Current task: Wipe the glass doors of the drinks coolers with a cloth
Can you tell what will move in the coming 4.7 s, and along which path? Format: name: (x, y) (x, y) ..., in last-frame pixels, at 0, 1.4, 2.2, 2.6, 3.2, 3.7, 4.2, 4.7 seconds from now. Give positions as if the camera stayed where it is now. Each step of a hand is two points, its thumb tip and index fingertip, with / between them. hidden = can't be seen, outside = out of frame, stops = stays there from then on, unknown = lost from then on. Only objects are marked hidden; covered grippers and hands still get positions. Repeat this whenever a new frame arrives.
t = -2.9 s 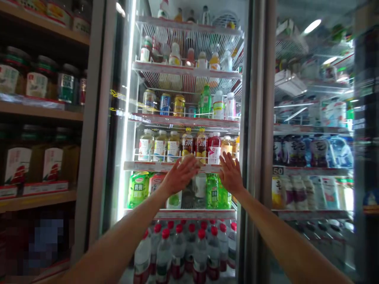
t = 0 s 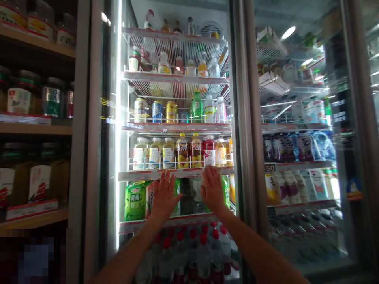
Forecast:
small beige cloth: (210, 174) (210, 188) (229, 189) (235, 196) (212, 203) (199, 210) (194, 216) (205, 207)
left hand: (180, 191)/(173, 174) (177, 206)/(174, 186) (176, 218)/(176, 198) (176, 218)/(177, 197) (177, 218)/(177, 197) (179, 223)/(178, 198) (172, 233)/(173, 208) (166, 243)/(168, 217)
right hand: (204, 186)/(203, 172) (210, 199)/(206, 186) (219, 202)/(220, 189) (223, 207)/(225, 193) (210, 216)/(206, 203) (203, 221)/(194, 210) (197, 228)/(185, 221) (204, 220)/(197, 207)

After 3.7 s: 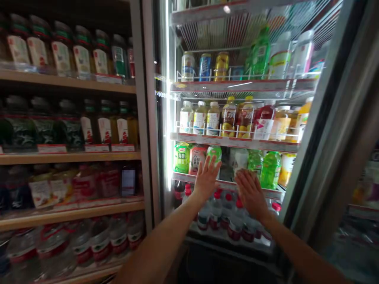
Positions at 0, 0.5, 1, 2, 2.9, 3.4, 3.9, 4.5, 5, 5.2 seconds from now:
small beige cloth: (242, 177) (235, 181) (250, 177) (296, 156) (230, 143) (202, 160) (182, 165) (176, 139) (215, 138) (224, 141)
left hand: (218, 183)/(220, 162) (212, 188)/(214, 168) (206, 193)/(209, 175) (217, 179)/(217, 163) (198, 177)/(196, 161) (179, 173)/(175, 157) (162, 174)/(158, 160) (153, 171)/(147, 156) (186, 156)/(181, 141) (198, 156)/(194, 140)
right hand: (244, 187)/(237, 175) (236, 191)/(225, 182) (245, 187)/(240, 174) (279, 170)/(288, 156) (227, 161)/(220, 148) (202, 170)/(193, 160) (181, 173)/(172, 166) (178, 156)/(168, 147) (215, 152)/(206, 141) (222, 154)/(212, 143)

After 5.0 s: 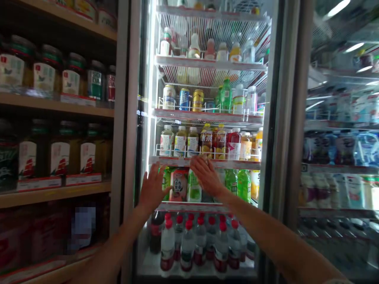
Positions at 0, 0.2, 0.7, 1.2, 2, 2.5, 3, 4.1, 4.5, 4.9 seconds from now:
small beige cloth: (198, 163) (206, 164) (231, 163) (256, 164) (274, 162) (227, 178) (210, 187) (182, 185) (184, 186) (210, 177)
left hand: (170, 183)/(164, 167) (182, 181)/(178, 165) (194, 188)/(188, 170) (195, 187)/(188, 170) (194, 187)/(189, 170) (193, 191)/(189, 172) (182, 196)/(175, 178) (157, 193)/(150, 176) (157, 189)/(148, 172) (185, 183)/(178, 165)
right hand: (198, 176)/(190, 165) (205, 177)/(196, 167) (227, 180)/(221, 168) (248, 177)/(246, 164) (261, 174)/(267, 161) (228, 189)/(220, 178) (211, 197)/(200, 188) (183, 195)/(173, 188) (188, 194)/(178, 188) (211, 184)/(201, 177)

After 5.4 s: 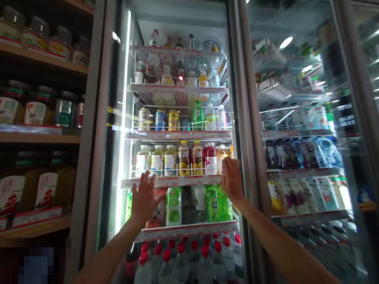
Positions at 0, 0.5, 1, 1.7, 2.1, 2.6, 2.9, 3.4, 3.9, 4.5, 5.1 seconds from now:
small beige cloth: (230, 165) (212, 151) (180, 141) (169, 144) (167, 158) (172, 152) (145, 152) (172, 156) (174, 151) (167, 156) (134, 159)
left hand: (163, 189)/(154, 174) (146, 178)/(135, 164) (137, 183)/(125, 168) (135, 192)/(125, 172) (169, 184)/(160, 166) (182, 164)/(180, 151) (155, 158)/(150, 147) (180, 167)/(181, 156) (179, 163)/(183, 154) (171, 165)/(175, 155) (147, 166)/(144, 155)
right hand: (225, 177)/(224, 163) (204, 161)/(202, 146) (176, 154)/(171, 141) (167, 161)/(158, 149) (164, 166)/(164, 151) (223, 161)/(224, 149) (224, 168)/(223, 155) (226, 171)/(223, 156) (224, 171)/(224, 156) (223, 171)/(224, 155) (212, 175)/(214, 159)

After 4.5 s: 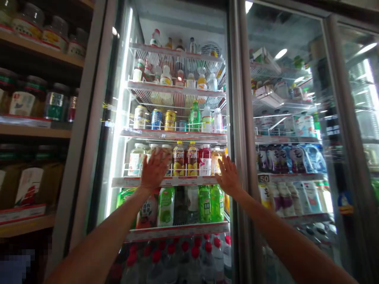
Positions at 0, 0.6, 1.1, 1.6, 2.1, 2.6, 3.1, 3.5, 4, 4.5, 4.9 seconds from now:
small beige cloth: (162, 156) (127, 158) (132, 163) (137, 169) (151, 177) (159, 184) (154, 180) (115, 174) (133, 166) (156, 161) (158, 158)
left hand: (166, 165)/(170, 156) (141, 165)/(138, 155) (143, 171)/(142, 160) (147, 178)/(147, 167) (152, 189)/(156, 178) (160, 196)/(166, 185) (159, 191)/(163, 180) (133, 175)/(125, 167) (147, 172)/(142, 162) (162, 172)/(164, 161) (164, 170)/(167, 159)
right hand: (217, 172)/(218, 157) (206, 177)/(209, 161) (204, 177)/(209, 161) (204, 178)/(208, 162) (204, 179)/(207, 162) (205, 179)/(207, 163) (205, 179)/(207, 164) stops

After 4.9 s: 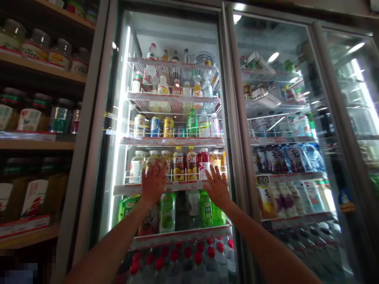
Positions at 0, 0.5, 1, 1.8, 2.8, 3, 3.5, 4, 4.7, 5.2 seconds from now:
small beige cloth: (157, 165) (170, 175) (142, 176) (157, 196) (127, 186) (166, 185) (162, 183) (165, 176) (144, 171) (119, 199)
left hand: (164, 176)/(166, 165) (168, 184)/(175, 175) (151, 187)/(153, 175) (160, 208)/(165, 198) (142, 193)/(140, 182) (169, 198)/(174, 187) (165, 195)/(170, 184) (167, 188)/(172, 178) (155, 182)/(156, 170) (131, 207)/(129, 195)
right hand: (206, 185)/(204, 171) (206, 185)/(204, 171) (206, 185)/(205, 171) (207, 187)/(206, 172) (206, 210)/(200, 197) stops

